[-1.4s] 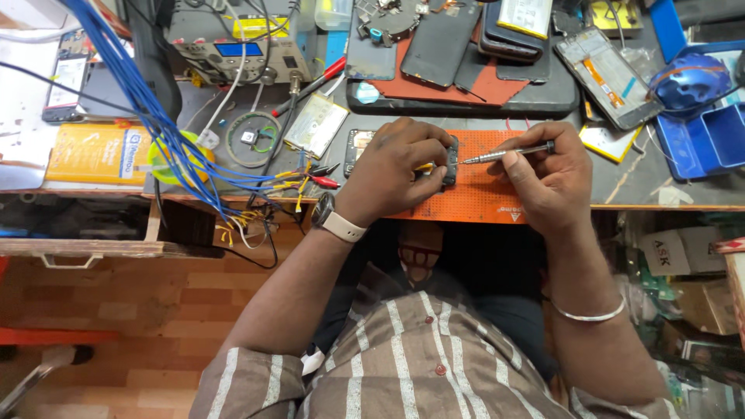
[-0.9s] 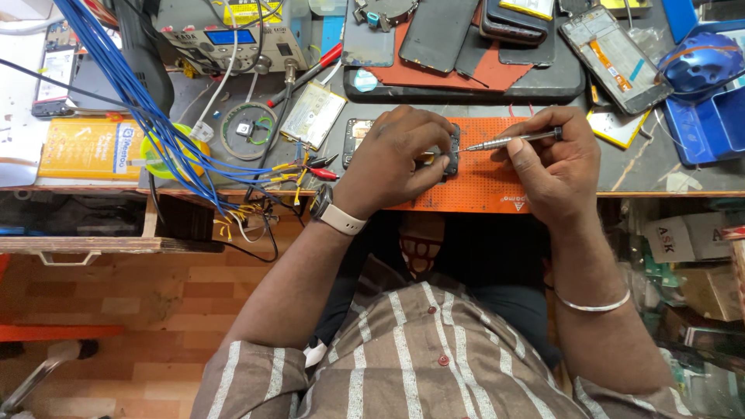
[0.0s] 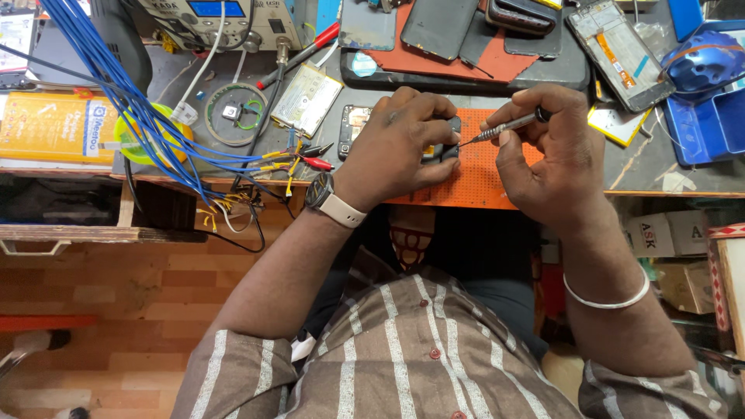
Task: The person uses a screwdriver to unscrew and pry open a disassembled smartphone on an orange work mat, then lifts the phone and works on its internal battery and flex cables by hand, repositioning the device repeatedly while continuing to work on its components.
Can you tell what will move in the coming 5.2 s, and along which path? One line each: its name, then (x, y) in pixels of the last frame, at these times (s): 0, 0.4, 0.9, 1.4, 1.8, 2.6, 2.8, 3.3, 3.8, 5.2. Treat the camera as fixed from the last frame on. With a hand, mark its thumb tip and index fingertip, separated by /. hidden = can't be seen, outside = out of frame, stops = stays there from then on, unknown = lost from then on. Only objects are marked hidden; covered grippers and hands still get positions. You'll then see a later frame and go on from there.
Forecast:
silver precision screwdriver: (504, 128) (495, 131) (478, 132) (464, 139) (460, 144) (526, 112) (533, 113) (525, 107) (446, 12) outside
left hand: (454, 166)/(450, 142) (454, 166)/(449, 141) (450, 168)/(444, 148) (444, 174)/(431, 155) (437, 177)/(427, 162) (437, 184)/(422, 157) (440, 181)/(426, 161) (448, 176)/(431, 152) (447, 172)/(434, 148) (445, 167)/(432, 138)
right hand: (508, 129)/(526, 102) (478, 134)/(499, 105) (461, 141)/(471, 111) (455, 149)/(462, 118) (445, 150)/(459, 122) (524, 115)/(548, 92) (534, 111)/(560, 95) (529, 108)/(556, 88) (444, 12)/(457, 3) outside

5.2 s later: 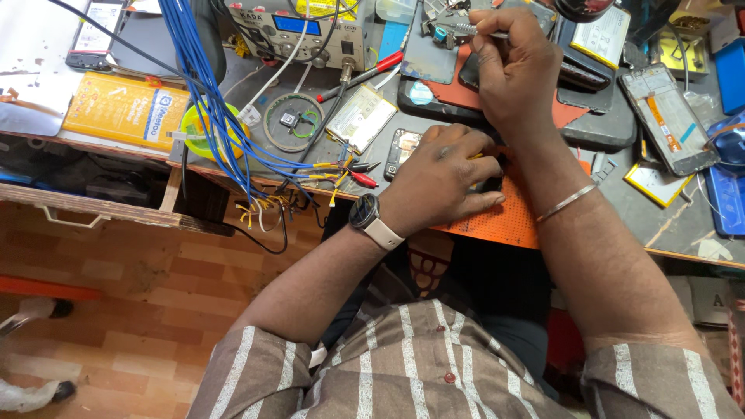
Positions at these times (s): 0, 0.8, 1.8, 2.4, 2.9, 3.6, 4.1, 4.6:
silver precision screwdriver: (480, 30) (491, 27) (570, 178) (576, 179) stops
left hand: (500, 204)/(490, 174) (501, 204)/(491, 173) (512, 179)/(509, 170) (512, 174)/(506, 168) (510, 178)/(501, 170) stops
right hand: (480, 33)/(481, 30) (492, 26)/(499, 18) (582, 176)/(591, 169) (587, 180)/(599, 172) (588, 181)/(599, 174) (584, 181)/(596, 173) stops

